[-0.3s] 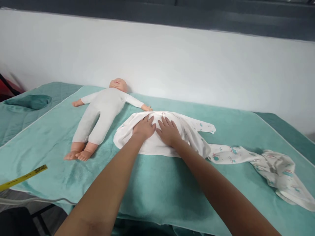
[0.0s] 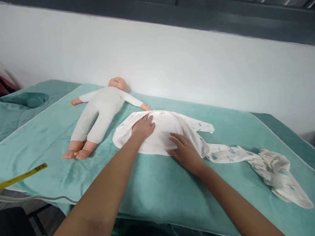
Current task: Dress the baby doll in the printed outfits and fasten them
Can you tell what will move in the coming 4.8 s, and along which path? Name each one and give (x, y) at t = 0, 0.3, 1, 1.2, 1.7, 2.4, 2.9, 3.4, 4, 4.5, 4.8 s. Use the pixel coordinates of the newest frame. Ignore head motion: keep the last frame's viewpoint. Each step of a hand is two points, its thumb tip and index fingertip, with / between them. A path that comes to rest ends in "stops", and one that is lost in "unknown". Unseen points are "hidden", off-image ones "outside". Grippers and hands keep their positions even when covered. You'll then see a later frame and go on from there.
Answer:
left hand: (154, 123)/(152, 117) (154, 123)/(153, 117) (155, 124)/(152, 116) (154, 123)/(152, 113) (154, 123)/(151, 116) (130, 124)/(128, 125) (123, 107)/(124, 104) (130, 116)/(136, 111) (143, 122)/(146, 116) (150, 124)/(150, 118) (151, 125)/(151, 119)
right hand: (170, 151)/(167, 140) (186, 159)/(185, 157) (160, 126)/(158, 121) (157, 121)/(159, 114) stops

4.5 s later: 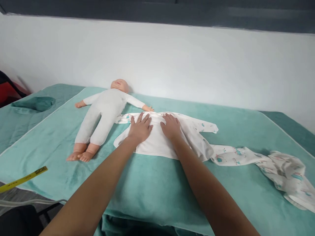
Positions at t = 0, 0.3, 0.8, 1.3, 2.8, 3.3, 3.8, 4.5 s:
white printed baby shirt: (159, 136) (164, 136) (166, 136) (165, 135) (159, 136) (160, 136) (160, 137) (164, 137)
left hand: (152, 126)/(152, 119) (152, 127)/(153, 120) (152, 127)/(152, 121) (152, 127)/(152, 121) (152, 128)/(153, 120) (152, 130)/(153, 122) (138, 159)/(148, 152) (141, 156)/(141, 158)
right hand: (162, 122)/(162, 117) (188, 116)/(186, 113) (214, 118)/(217, 122) (216, 117)/(220, 119) (158, 123)/(161, 116) (157, 124)/(159, 116) (157, 124)/(159, 117) (155, 124)/(154, 117)

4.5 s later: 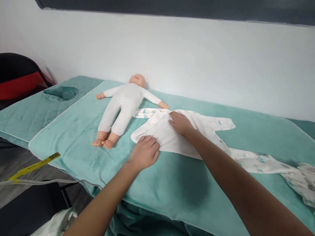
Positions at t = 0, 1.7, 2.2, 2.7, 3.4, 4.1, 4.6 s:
baby doll with white cloth body: (128, 98) (130, 99) (147, 94) (192, 120) (191, 131) (196, 128) (196, 118)
white printed baby shirt: (177, 136) (177, 136) (177, 136) (177, 136) (166, 140) (168, 136) (166, 134)
left hand: (158, 150)/(156, 152) (116, 99)/(123, 102) (136, 97)/(139, 96) (188, 130)/(181, 125) (168, 122)/(171, 124) (150, 112)/(151, 111) (158, 113)/(158, 111)
right hand: (170, 121)/(169, 114) (134, 83)/(137, 89) (151, 70)/(151, 78) unknown

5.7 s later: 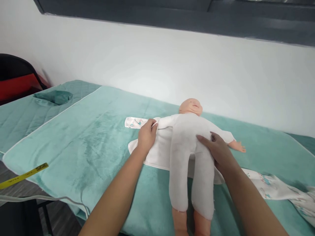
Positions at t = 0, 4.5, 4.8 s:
baby doll with white cloth body: (191, 136) (170, 128) (168, 127)
white printed baby shirt: (161, 146) (191, 151) (192, 154)
left hand: (156, 125)/(157, 126) (202, 129)/(202, 123) (199, 127)/(202, 126)
right hand: (196, 135)/(202, 132) (187, 140)/(184, 130) (188, 142)/(184, 132)

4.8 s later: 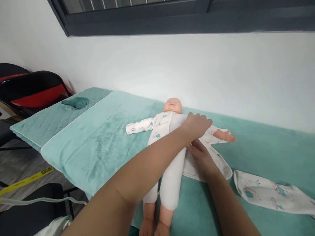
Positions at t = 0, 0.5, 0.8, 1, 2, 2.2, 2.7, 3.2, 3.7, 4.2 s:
baby doll with white cloth body: (170, 128) (168, 127) (166, 127) (168, 127) (171, 142) stops
white printed baby shirt: (197, 156) (193, 156) (196, 155) (198, 154) (176, 139) (174, 140) (169, 137) (169, 137) (171, 137) (172, 137)
left hand: (202, 128)/(205, 127) (191, 126)/(197, 123) (188, 134)/(188, 125) (196, 131)/(193, 123) (165, 122)/(171, 120) (164, 144)/(166, 135) (147, 154)/(150, 155) (143, 162)/(147, 157) (148, 164)/(151, 153) (146, 161)/(150, 155)
right hand: (186, 143)/(183, 133) (207, 141)/(210, 147) unknown

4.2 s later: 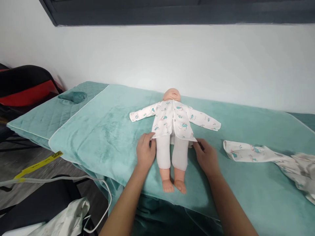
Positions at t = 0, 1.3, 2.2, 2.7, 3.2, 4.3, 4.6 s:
white printed baby shirt: (173, 119) (253, 145) stops
white printed baby pants: (281, 161) (238, 116) (181, 129) (203, 125) (217, 115) hidden hidden
left hand: (153, 139)/(155, 135) (170, 131)/(169, 118) (163, 100)/(166, 101) (185, 98)/(171, 65) (171, 70)/(177, 65) (212, 75)/(197, 66) (193, 81)/(182, 83)
right hand: (194, 141)/(191, 143) (243, 100)/(224, 99) (215, 101)/(216, 97) (203, 91)/(197, 93) (207, 69)/(207, 55) (205, 59)/(214, 66) (216, 55)/(213, 80)

